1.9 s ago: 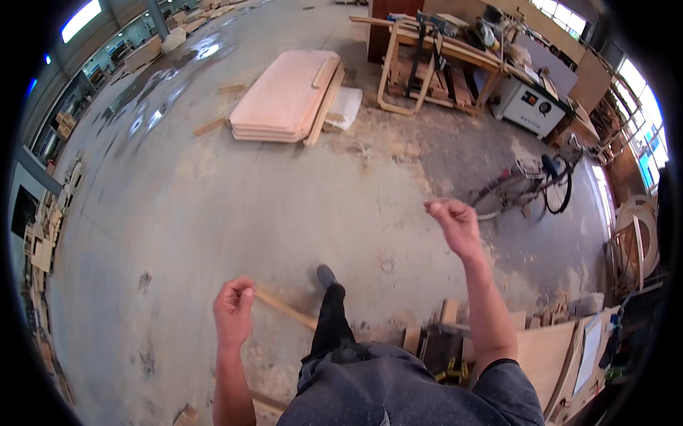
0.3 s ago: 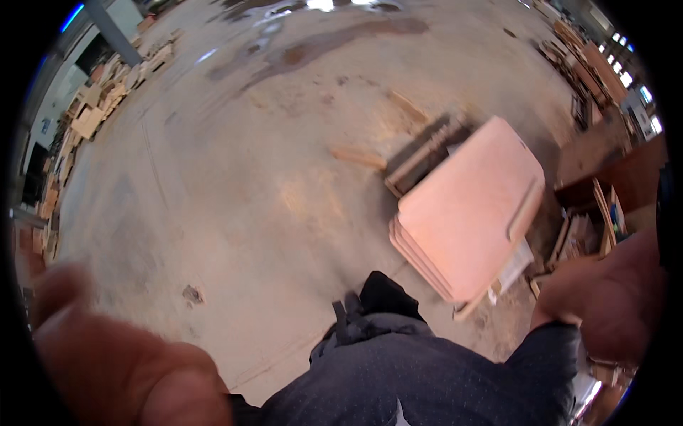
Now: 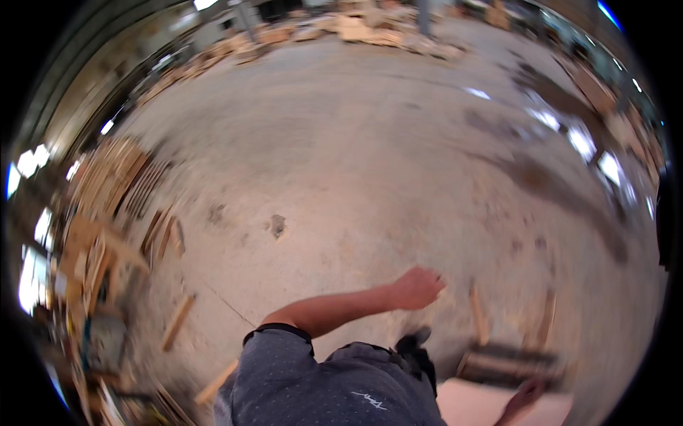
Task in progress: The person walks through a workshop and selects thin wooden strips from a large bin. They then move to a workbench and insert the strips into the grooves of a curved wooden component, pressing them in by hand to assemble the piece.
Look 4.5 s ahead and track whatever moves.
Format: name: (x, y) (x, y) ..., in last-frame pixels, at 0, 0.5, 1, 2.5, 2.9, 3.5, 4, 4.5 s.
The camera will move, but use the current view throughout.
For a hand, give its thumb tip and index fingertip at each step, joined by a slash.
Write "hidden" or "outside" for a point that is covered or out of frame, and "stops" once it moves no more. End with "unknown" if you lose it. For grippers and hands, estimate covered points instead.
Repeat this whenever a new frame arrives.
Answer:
left hand: (428, 298)/(431, 289) (382, 303)/(373, 308) (511, 179)/(508, 178) (629, 242)/(628, 244) (635, 247)/(633, 247) (656, 265)/(654, 265) (657, 264)/(656, 264) unknown
right hand: (526, 382)/(532, 377) (530, 243)/(529, 240) (568, 234)/(565, 236) (633, 295)/(630, 298) (653, 289)/(651, 292) unknown

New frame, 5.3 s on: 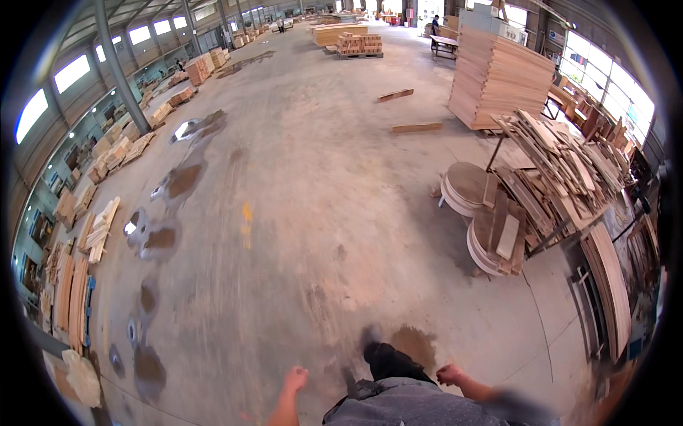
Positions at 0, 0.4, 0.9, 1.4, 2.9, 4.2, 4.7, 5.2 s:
left hand: (306, 372)/(302, 371) (303, 298)/(303, 304) (281, 212)/(278, 218) (298, 139)/(297, 142) (327, 79)/(327, 81) (368, 54)/(368, 56) (375, 50)/(374, 51) (381, 45)/(380, 46)
right hand: (436, 375)/(434, 377) (390, 240)/(393, 245) (365, 184)/(366, 189) (353, 128)/(354, 132) (366, 71)/(367, 73) (392, 58)/(392, 60) (401, 47)/(401, 49) (401, 45)/(400, 46)

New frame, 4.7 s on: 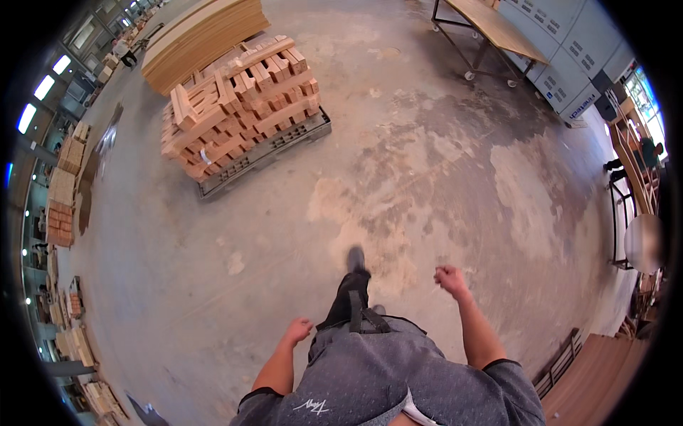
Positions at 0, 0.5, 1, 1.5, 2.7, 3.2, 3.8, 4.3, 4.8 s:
left hand: (312, 323)/(312, 326) (308, 164)/(305, 168) (312, 89)/(310, 94) (303, 23)/(302, 27) outside outside outside outside outside
right hand: (438, 272)/(435, 272) (419, 182)/(416, 185) (392, 57)/(392, 62) (355, 28)/(356, 33) outside outside outside outside outside

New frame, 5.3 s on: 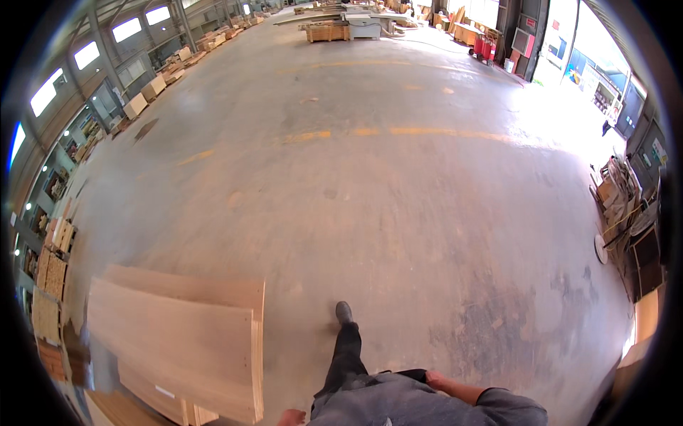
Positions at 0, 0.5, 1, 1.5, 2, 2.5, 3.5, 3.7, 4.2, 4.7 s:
black smartphone: hidden (391, 232) (354, 70) (334, 46) (326, 34) (320, 24) hidden hidden hidden hidden
left hand: (303, 408)/(305, 408) (271, 244)/(272, 244) (278, 212)/(277, 215) (278, 136)/(278, 140) (285, 112)/(285, 115) (283, 80)/(282, 84) (272, 72)/(272, 73) (272, 62)/(272, 65) (277, 52)/(277, 54) (278, 40)/(276, 42)
right hand: (422, 380)/(420, 375) (397, 225)/(400, 229) (360, 77)/(359, 74) (333, 50)/(336, 47) (324, 37)/(327, 35) (319, 24)/(321, 25) (314, 46)/(316, 51) (312, 44)/(312, 47) (306, 40)/(307, 43) (304, 35)/(304, 37)

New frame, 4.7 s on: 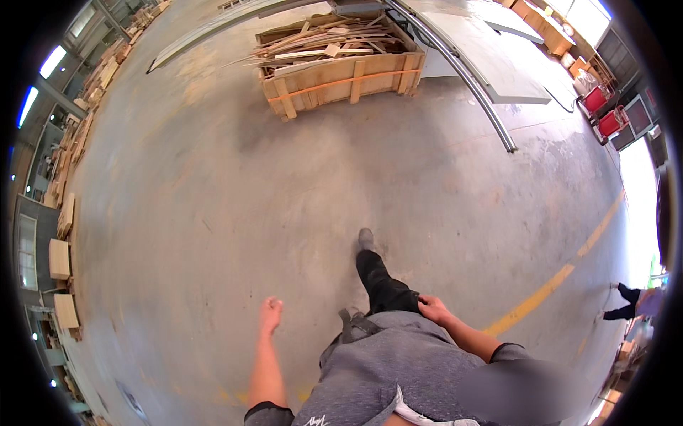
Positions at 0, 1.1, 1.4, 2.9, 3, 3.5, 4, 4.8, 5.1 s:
left hand: (281, 302)/(276, 299) (269, 88)/(266, 94) (300, 84)/(296, 90) (292, 48)/(286, 49) (293, 49)/(288, 50) (294, 54)/(293, 52) (299, 52)/(293, 49) (287, 49)/(282, 53) (286, 51)/(281, 55)
right hand: (416, 301)/(414, 297) (373, 97)/(374, 104) (382, 73)/(385, 80) (358, 64)/(360, 68) (357, 64)/(358, 68) (355, 64)/(356, 67) stops

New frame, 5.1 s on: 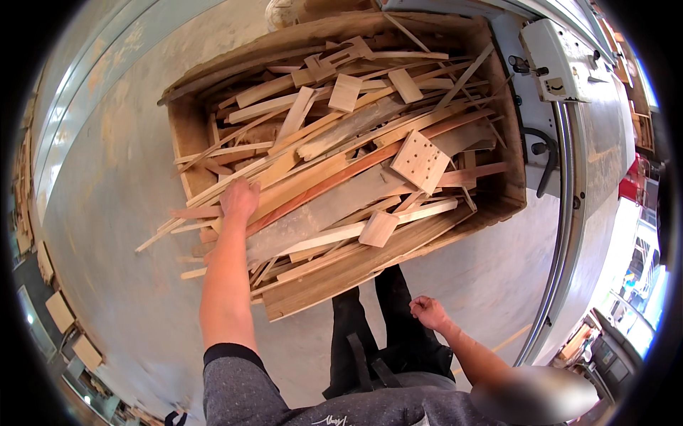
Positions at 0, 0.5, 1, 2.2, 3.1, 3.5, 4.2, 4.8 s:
long slotted wooden plank: (333, 166) (333, 166) (351, 198) (358, 226) hidden hidden hidden hidden
bundle of long wooden strips: (333, 177) (336, 180) (334, 204) (332, 232) (269, 147) stops
short yellowish wooden slat: hidden hidden (298, 169) (298, 169) (298, 169) (294, 170) (286, 161) (286, 161)
long pinkish wooden strip: hidden hidden hidden hidden (335, 227) (335, 227) (338, 217) (328, 168)
left hand: (256, 183)/(245, 185) (259, 189)/(254, 197) (289, 224)/(276, 231) (318, 263)/(286, 255) (256, 221)/(247, 207) (241, 204)/(237, 199) (288, 255)/(279, 242) (288, 221)/(278, 201)
right hand: (413, 307)/(412, 307) (410, 304)/(409, 306) (398, 261)/(390, 265) (388, 214)/(371, 212) (385, 266)/(383, 270) (395, 291)/(392, 290) (391, 296)/(389, 296) (401, 299)/(399, 300)

